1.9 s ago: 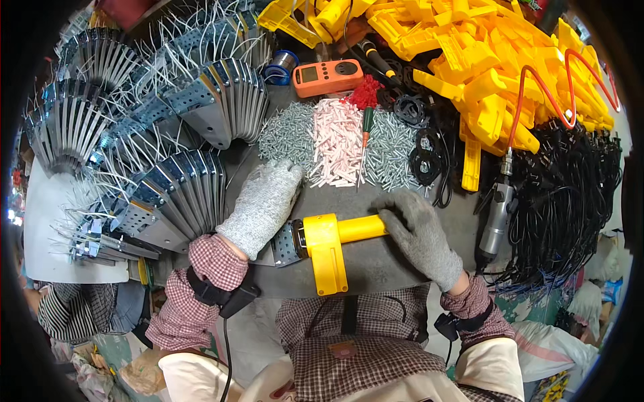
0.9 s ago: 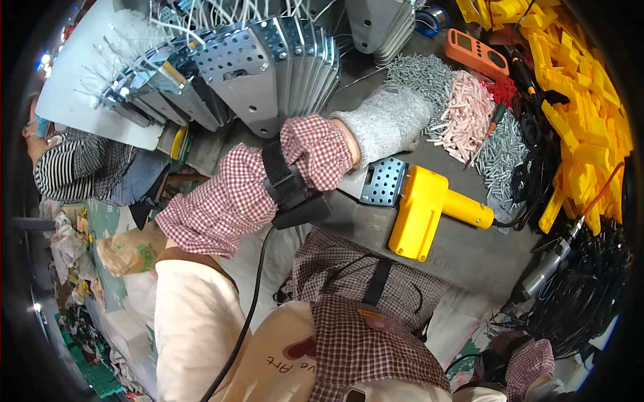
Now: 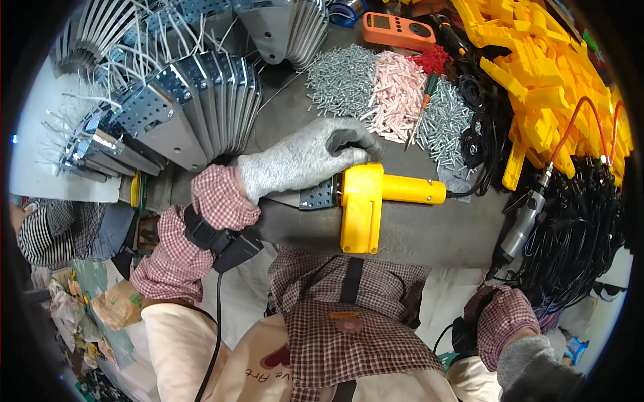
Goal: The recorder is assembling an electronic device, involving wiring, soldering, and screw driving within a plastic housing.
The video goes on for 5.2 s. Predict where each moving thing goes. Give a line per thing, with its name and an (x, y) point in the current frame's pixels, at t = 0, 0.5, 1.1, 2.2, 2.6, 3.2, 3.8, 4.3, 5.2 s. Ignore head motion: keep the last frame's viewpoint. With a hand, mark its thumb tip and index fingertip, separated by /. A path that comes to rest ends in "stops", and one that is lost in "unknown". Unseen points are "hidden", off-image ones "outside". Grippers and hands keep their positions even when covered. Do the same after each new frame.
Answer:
yellow pipe welder with metal plate and cord: (362, 196) (353, 198) (352, 204) (354, 209) (366, 183) (372, 184) (372, 208) (360, 199) (346, 206)
silver pneumatic screwdriver: (523, 224) (523, 224) (572, 220) (518, 184) (341, 326) (423, 306) (424, 68) (509, 135) hidden
left hand: (363, 164)/(371, 158) (364, 208)/(392, 163) (421, 213)/(426, 176) (417, 221)/(419, 189) (425, 196)/(421, 184) (426, 201)/(417, 180) (366, 205)/(363, 170) (355, 201)/(359, 161) (396, 179)/(390, 169)

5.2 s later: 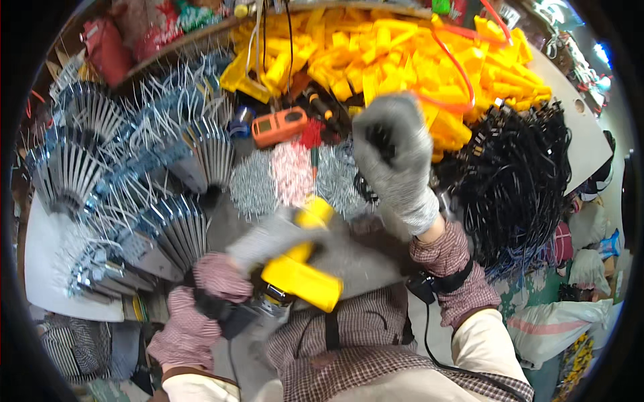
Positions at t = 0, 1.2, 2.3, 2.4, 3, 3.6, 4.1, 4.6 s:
yellow pipe welder with metal plate and cord: (295, 273) (300, 279) (305, 280) (306, 281) (310, 273) (310, 271) (316, 271) (319, 271)
silver pneumatic screwdriver: hidden (444, 228) (444, 228) (444, 228) (444, 228) (444, 228) (444, 228) (431, 217)
yellow T-shaped housing half: hidden (406, 220) (406, 220) (406, 220) (406, 220) (409, 215) (510, 26) hidden
left hand: (313, 239)/(310, 233) (318, 227)/(325, 219) (319, 284)/(313, 261) (321, 289)/(314, 262) (318, 291)/(315, 260) (321, 286)/(303, 260) (324, 284)/(317, 257) (325, 287)/(310, 259)
right hand: (352, 137)/(357, 118) (359, 216)/(354, 207) (333, 281)/(330, 271) (332, 281)/(329, 271) (329, 289)/(317, 276) (441, 227)/(432, 216) (517, 43)/(524, 36) (433, 228)/(435, 196)

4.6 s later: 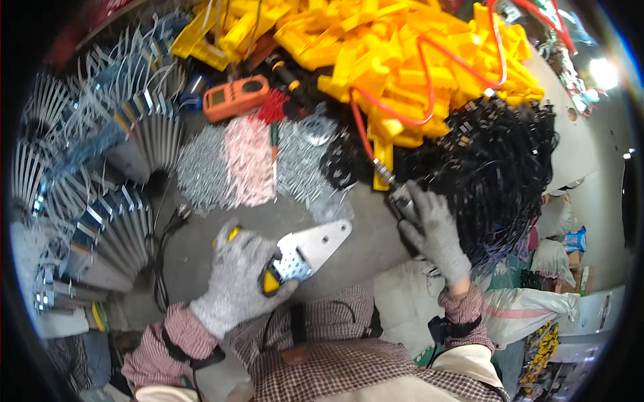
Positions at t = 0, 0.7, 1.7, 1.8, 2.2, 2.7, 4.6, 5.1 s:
yellow pipe welder with metal plate and cord: (282, 265) (283, 265) (281, 267) (281, 267) (285, 269) (281, 266) (265, 265) (262, 269)
silver pneumatic screwdriver: (408, 209) (376, 227) (371, 231) (371, 231) (366, 233) (371, 218) (404, 209) (403, 194)
left hand: (290, 286)/(271, 255) (292, 280)/(276, 252) (291, 280)/(278, 253) (291, 280)/(278, 253) (302, 290)/(280, 254) (287, 271)/(277, 254) (279, 281)/(255, 248) (247, 327)/(213, 301)
right hand: (408, 220)/(413, 186) (395, 205)/(390, 192) (392, 204)/(383, 196) (392, 204)/(383, 196) (379, 215)/(367, 205) (396, 193)/(380, 178) (432, 188)/(409, 169) (404, 179)/(418, 157)

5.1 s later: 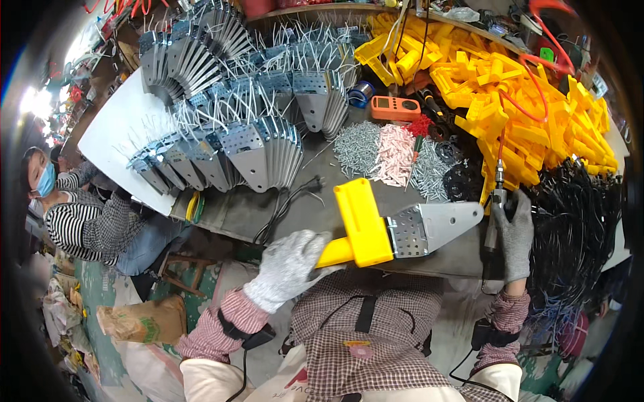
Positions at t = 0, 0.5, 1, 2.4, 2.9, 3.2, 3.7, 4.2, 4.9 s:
yellow pipe welder with metal plate and cord: (372, 233) (274, 324) (303, 247) hidden hidden hidden hidden hidden hidden
metal heating plate with white wires: hidden hidden hidden (402, 231) (403, 226) (404, 231) (407, 218) (418, 231) (403, 236)
black ring spacer: hidden hidden hidden hidden hidden hidden (335, 235) (345, 220) (363, 228)
left hand: (336, 271)/(325, 234) (278, 346)/(278, 343) (302, 249)/(307, 262) (374, 230)/(380, 207) (389, 255)/(387, 198) (369, 250)/(381, 213) (350, 260)/(357, 211) (361, 240)/(356, 208) (361, 257)/(365, 206)
right hand: (499, 207)/(512, 193) (400, 256)/(399, 258) (378, 235)/(379, 237) (376, 326)/(366, 316) (449, 155)/(447, 151) (454, 157)/(453, 151) (368, 248)/(358, 227) (363, 244)/(366, 216) (437, 176)/(432, 169)

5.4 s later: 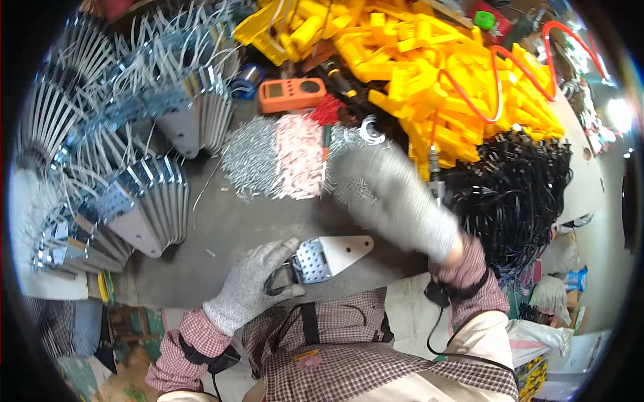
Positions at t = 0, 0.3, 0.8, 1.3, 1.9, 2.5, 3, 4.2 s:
metal heating plate with white wires: (330, 255) (332, 254) (319, 260) (335, 252) (327, 252) (317, 262) (315, 260) (332, 250)
yellow T-shaped housing half: hidden hidden (170, 269) (277, 269) (268, 275) (274, 279) (280, 285) (281, 283)
left hand: (304, 293)/(294, 241) (304, 295)/(295, 225) (230, 282)/(245, 232) (292, 306)/(298, 251) (273, 320)/(306, 268) (279, 322)/(309, 273) (291, 305)/(314, 271) (289, 320)/(310, 263)
right hand: (352, 203)/(338, 180) (408, 81)/(396, 70) (325, 299)/(313, 282) (382, 216)/(378, 206) (359, 226)/(353, 214) (322, 253)/(317, 244) (317, 260)/(307, 248) (365, 208)/(364, 199)

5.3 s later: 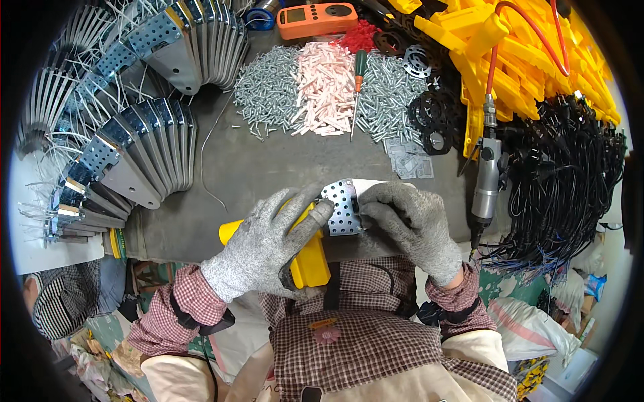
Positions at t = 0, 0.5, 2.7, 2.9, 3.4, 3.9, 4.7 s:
silver pneumatic screwdriver: (486, 181) (486, 181) (434, 159) (436, 160) (449, 182) (447, 185) (496, 144)
metal heating plate with white wires: (354, 204) (354, 200) (358, 208) (360, 209) (356, 198) (355, 198) (291, 218)
yellow T-shaped housing half: (300, 246) (301, 248) (306, 246) (308, 247) (311, 247) (315, 248) (353, 235)
left hand: (309, 288)/(327, 203) (304, 290)/(327, 206) (323, 293)/(342, 232) (327, 293)/(346, 231) (328, 290)/(336, 205) (335, 293)/(330, 216) (313, 150)/(314, 134)
right hand: (368, 219)/(365, 200) (345, 255)/(336, 240) (447, 142)/(443, 125) (447, 145)/(442, 126) (461, 166)/(459, 141) (457, 169)/(454, 148) (453, 172)/(465, 138)

